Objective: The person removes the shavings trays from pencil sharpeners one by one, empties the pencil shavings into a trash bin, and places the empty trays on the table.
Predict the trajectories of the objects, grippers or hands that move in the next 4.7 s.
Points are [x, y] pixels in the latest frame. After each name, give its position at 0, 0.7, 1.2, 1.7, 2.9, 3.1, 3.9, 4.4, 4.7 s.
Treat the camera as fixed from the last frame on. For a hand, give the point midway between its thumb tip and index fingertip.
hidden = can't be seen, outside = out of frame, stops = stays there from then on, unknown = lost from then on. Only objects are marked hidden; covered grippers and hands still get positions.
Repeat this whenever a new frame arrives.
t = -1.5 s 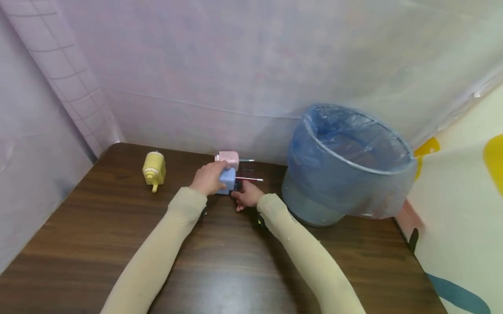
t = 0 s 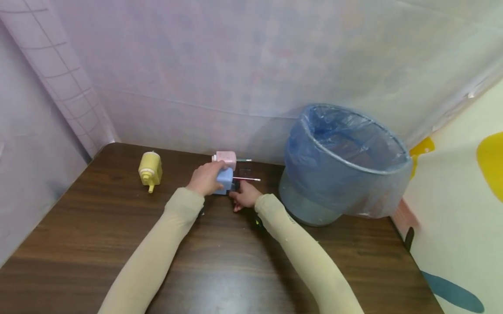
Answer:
right hand: [230, 189] [231, 189] [231, 191] [231, 191] [240, 196] [242, 195] [245, 193] [246, 187] [246, 182]

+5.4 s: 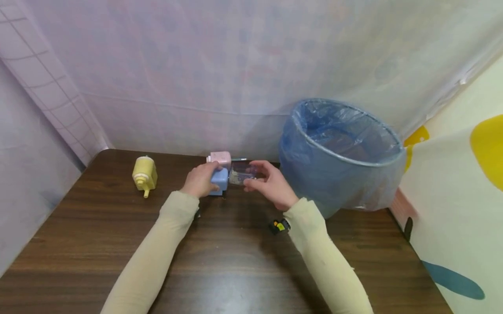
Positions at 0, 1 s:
clear plastic shavings tray: [243, 175] [318, 132]
right hand: [245, 173] [324, 124]

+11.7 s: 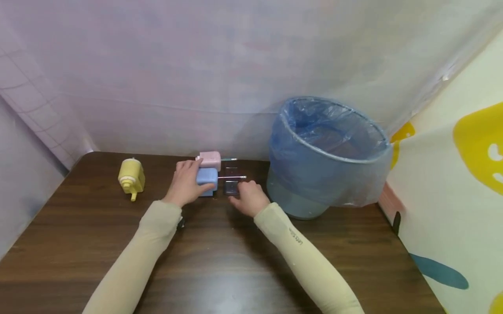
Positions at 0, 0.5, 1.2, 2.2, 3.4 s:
yellow pencil sharpener: [131, 176] [133, 174] [136, 170] [174, 170] [202, 203]
left hand: [206, 169] [141, 159] [133, 169] [176, 163] [207, 202]
right hand: [234, 196] [230, 196] [230, 198] [229, 199] [225, 206]

